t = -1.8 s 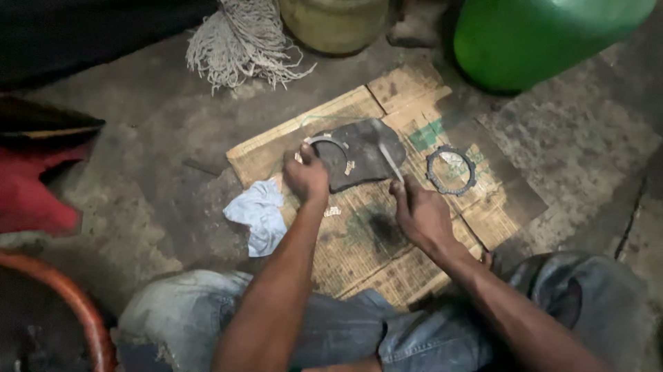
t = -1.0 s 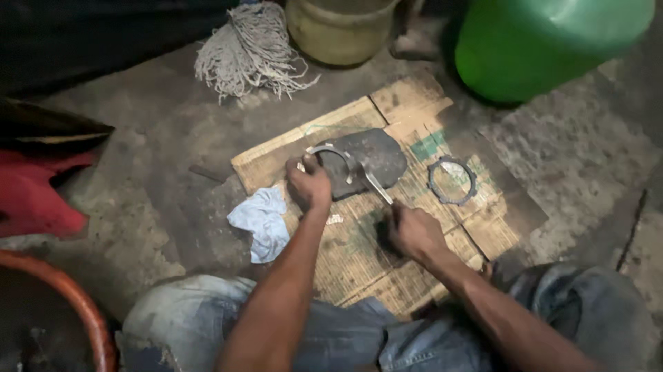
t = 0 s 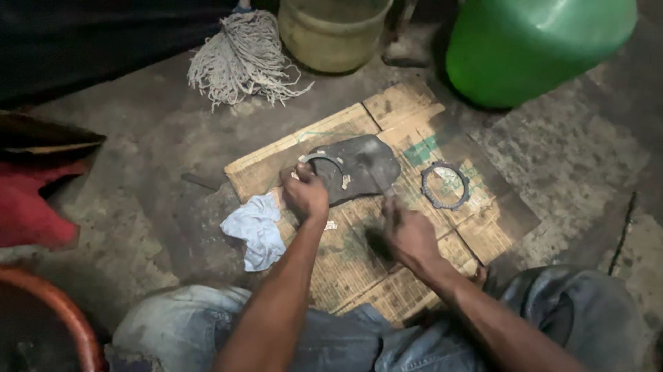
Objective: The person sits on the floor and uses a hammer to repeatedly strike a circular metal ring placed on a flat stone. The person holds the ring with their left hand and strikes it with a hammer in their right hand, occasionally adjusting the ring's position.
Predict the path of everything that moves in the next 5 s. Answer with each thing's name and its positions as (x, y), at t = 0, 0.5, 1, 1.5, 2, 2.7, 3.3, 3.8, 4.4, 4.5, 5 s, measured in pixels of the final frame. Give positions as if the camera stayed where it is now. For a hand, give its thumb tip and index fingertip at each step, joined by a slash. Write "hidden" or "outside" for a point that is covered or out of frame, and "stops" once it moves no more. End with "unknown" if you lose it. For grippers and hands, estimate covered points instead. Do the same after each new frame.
steel open-end wrench: (380, 186) (376, 185) (377, 186) (384, 180) (368, 195) (373, 184) (370, 193) (379, 179) (381, 183) (372, 193) (384, 179)
left hand: (300, 164)/(297, 169) (297, 166)/(294, 169) (299, 167)/(295, 173) (299, 165)/(293, 170) (299, 167)/(293, 172) (346, 193)/(314, 150) (343, 190)/(319, 156) stops
right hand: (386, 202)/(388, 207) (384, 205)/(390, 206) (381, 207)/(388, 206) (391, 205)/(392, 205) (376, 211)/(382, 217) (384, 206)/(388, 211) (378, 209)/(385, 214) (386, 200)/(392, 211) (386, 200)/(393, 211) (382, 209)/(388, 212) (389, 199)/(396, 208)

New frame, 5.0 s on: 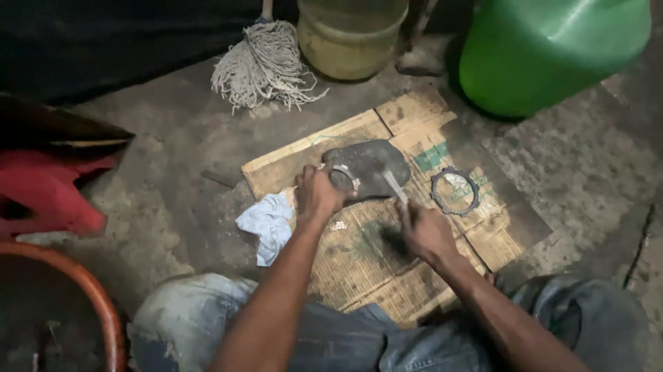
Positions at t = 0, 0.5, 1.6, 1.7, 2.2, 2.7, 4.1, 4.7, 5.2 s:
steel open-end wrench: (395, 185) (388, 186) (394, 179) (378, 197) (388, 179) (380, 194) (381, 196) (378, 194) (389, 183)
right hand: (399, 204)/(406, 214) (395, 205)/(401, 214) (399, 203)/(405, 208) (385, 211)/(390, 214) (398, 204)/(402, 210) (387, 209)/(396, 214) (386, 210)/(395, 220) (385, 208)/(394, 217) (398, 204)/(403, 205)

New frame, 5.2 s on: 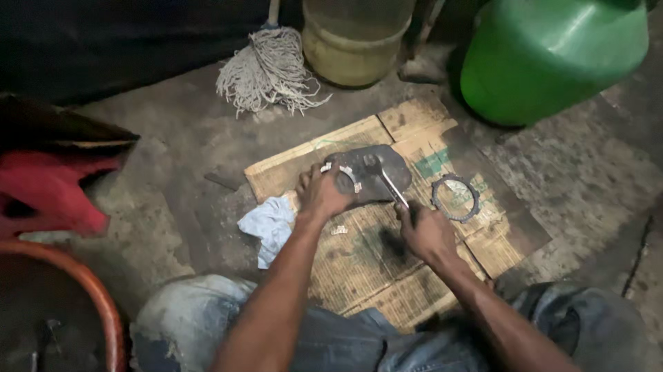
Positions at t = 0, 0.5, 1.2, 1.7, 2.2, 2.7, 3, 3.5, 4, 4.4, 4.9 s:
steel open-end wrench: (393, 188) (387, 197) (401, 170) (383, 190) (405, 162) (382, 198) (385, 198) (395, 176) (385, 192) (393, 176) (383, 196)
left hand: (359, 197)/(337, 159) (368, 193)/(319, 160) (350, 203)/(337, 153) stops
right hand: (401, 209)/(406, 210) (395, 214)/(400, 218) (411, 191)/(410, 200) (396, 204)/(401, 203) (414, 186)/(417, 195) (393, 210)/(402, 216) (395, 210)/(406, 220) (402, 194)/(407, 201) (398, 206)/(410, 213) (402, 193)/(411, 202) (394, 208)/(407, 217)

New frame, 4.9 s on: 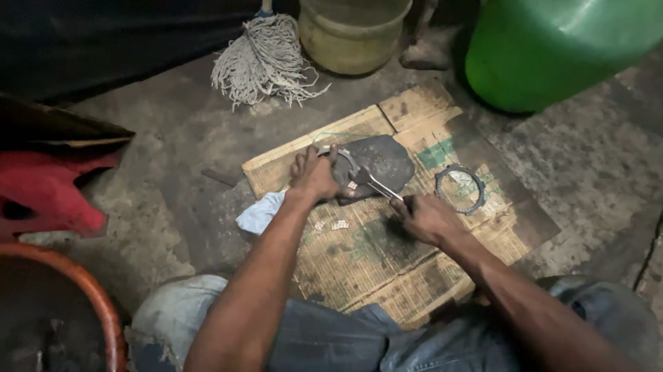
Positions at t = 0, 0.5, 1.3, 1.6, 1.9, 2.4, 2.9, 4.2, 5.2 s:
steel open-end wrench: (383, 189) (401, 165) (385, 190) (381, 195) (384, 193) (397, 176) (381, 194) (382, 189) (390, 186)
right hand: (395, 202)/(408, 210) (406, 181)/(416, 197) (395, 204)/(407, 210) (393, 208)/(401, 212) (393, 210)/(402, 214) (404, 196)/(407, 204) (389, 209)/(398, 213) (392, 209)/(400, 210) (399, 207)/(405, 209)

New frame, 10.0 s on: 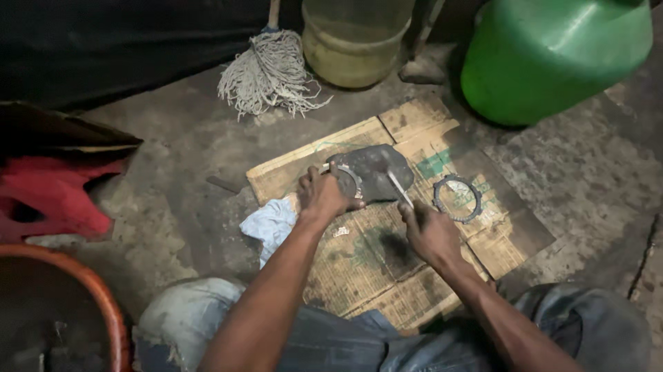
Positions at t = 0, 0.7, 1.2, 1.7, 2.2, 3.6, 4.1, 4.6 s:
steel open-end wrench: (400, 189) (400, 188) (383, 207) (389, 190) (385, 203) (387, 203) (399, 191) (389, 203)
right hand: (404, 207)/(408, 217) (408, 210)/(412, 220) (389, 220)/(397, 226) (403, 209)/(406, 219) (392, 217)/(399, 225) (397, 218)/(405, 220) (405, 207)/(409, 209) (398, 220)/(408, 224)

